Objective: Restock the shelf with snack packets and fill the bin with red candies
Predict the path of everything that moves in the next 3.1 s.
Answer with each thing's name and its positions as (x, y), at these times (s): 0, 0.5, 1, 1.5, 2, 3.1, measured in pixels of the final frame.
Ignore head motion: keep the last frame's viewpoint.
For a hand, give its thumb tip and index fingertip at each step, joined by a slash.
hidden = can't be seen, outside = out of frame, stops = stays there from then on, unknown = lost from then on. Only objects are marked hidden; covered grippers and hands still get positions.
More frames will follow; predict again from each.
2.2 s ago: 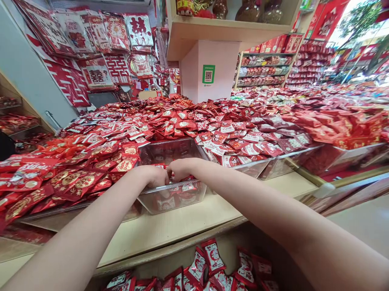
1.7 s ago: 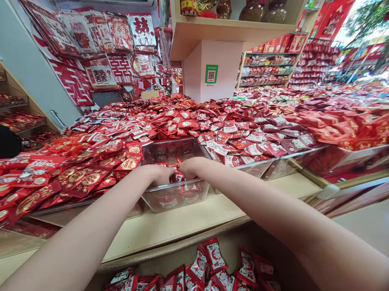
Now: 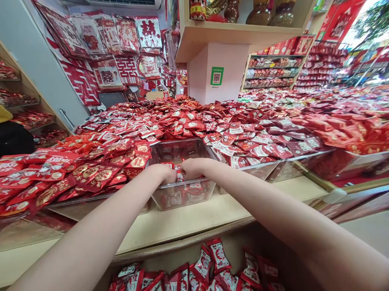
left hand: (170, 200)/(174, 194) (174, 198)/(177, 193) (176, 194)/(176, 195) (165, 168)/(171, 169) (169, 281)/(179, 283) (92, 241)/(137, 209)
right hand: (188, 181)/(185, 178) (187, 177)/(184, 174) (184, 176)/(180, 176) (176, 182)/(172, 183) (177, 167)/(183, 159) (129, 241)/(128, 241)

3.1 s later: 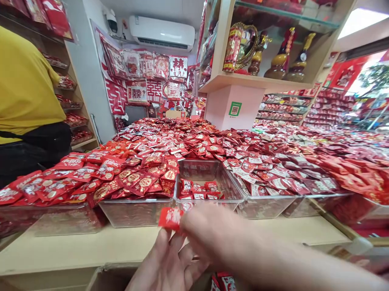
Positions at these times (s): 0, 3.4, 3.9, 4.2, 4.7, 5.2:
right hand: (191, 237)/(189, 237) (203, 187)/(202, 184) (198, 190)/(194, 189) (197, 181)/(195, 180) outside outside

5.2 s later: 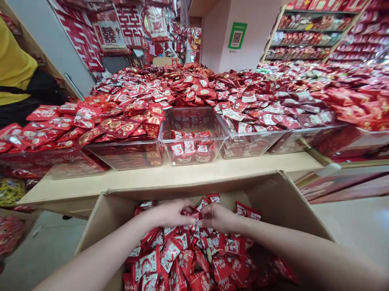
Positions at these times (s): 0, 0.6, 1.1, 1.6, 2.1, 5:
red and white cartoon candy packet: (196, 217) (201, 207) (203, 202) (201, 197) (201, 207) hidden
left hand: (193, 221)/(194, 216) (201, 208)/(205, 207) (198, 200)/(202, 188) (193, 193)/(194, 182) (194, 192)/(192, 177) (166, 231)/(175, 218)
right hand: (200, 227)/(207, 228) (201, 198)/(205, 202) (208, 186)/(211, 193) (213, 204)/(204, 198) (201, 200)/(203, 189) (196, 219)/(197, 222)

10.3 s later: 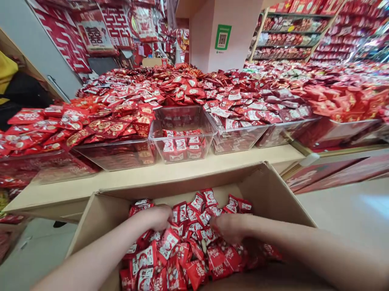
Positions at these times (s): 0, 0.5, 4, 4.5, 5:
left hand: (170, 228)/(171, 229) (197, 206)/(194, 212) unknown

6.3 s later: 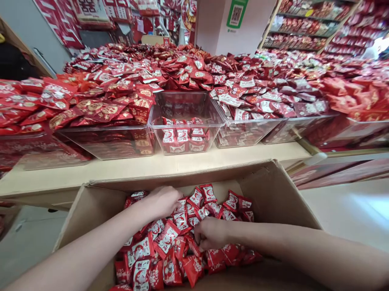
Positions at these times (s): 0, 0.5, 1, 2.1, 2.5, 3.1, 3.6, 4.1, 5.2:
red and white cartoon candy packet: hidden (193, 204) (189, 208) (192, 188) (191, 183) (195, 180) (215, 128) (166, 122) (155, 120)
left hand: (181, 204)/(178, 207) (190, 198)/(184, 205) (189, 203)/(186, 210) (193, 189)/(195, 191) (192, 188)/(195, 189) (192, 183)/(198, 183) (194, 198)/(198, 188) (194, 212)/(201, 203) (191, 220)/(202, 215)
right hand: (201, 248)/(198, 244) (218, 193)/(213, 195) (214, 211)/(214, 201) (197, 197)/(197, 198) (200, 191)/(200, 188) (200, 185)/(198, 181) (208, 136)/(213, 130) (173, 134)/(170, 131) (153, 135)/(155, 137)

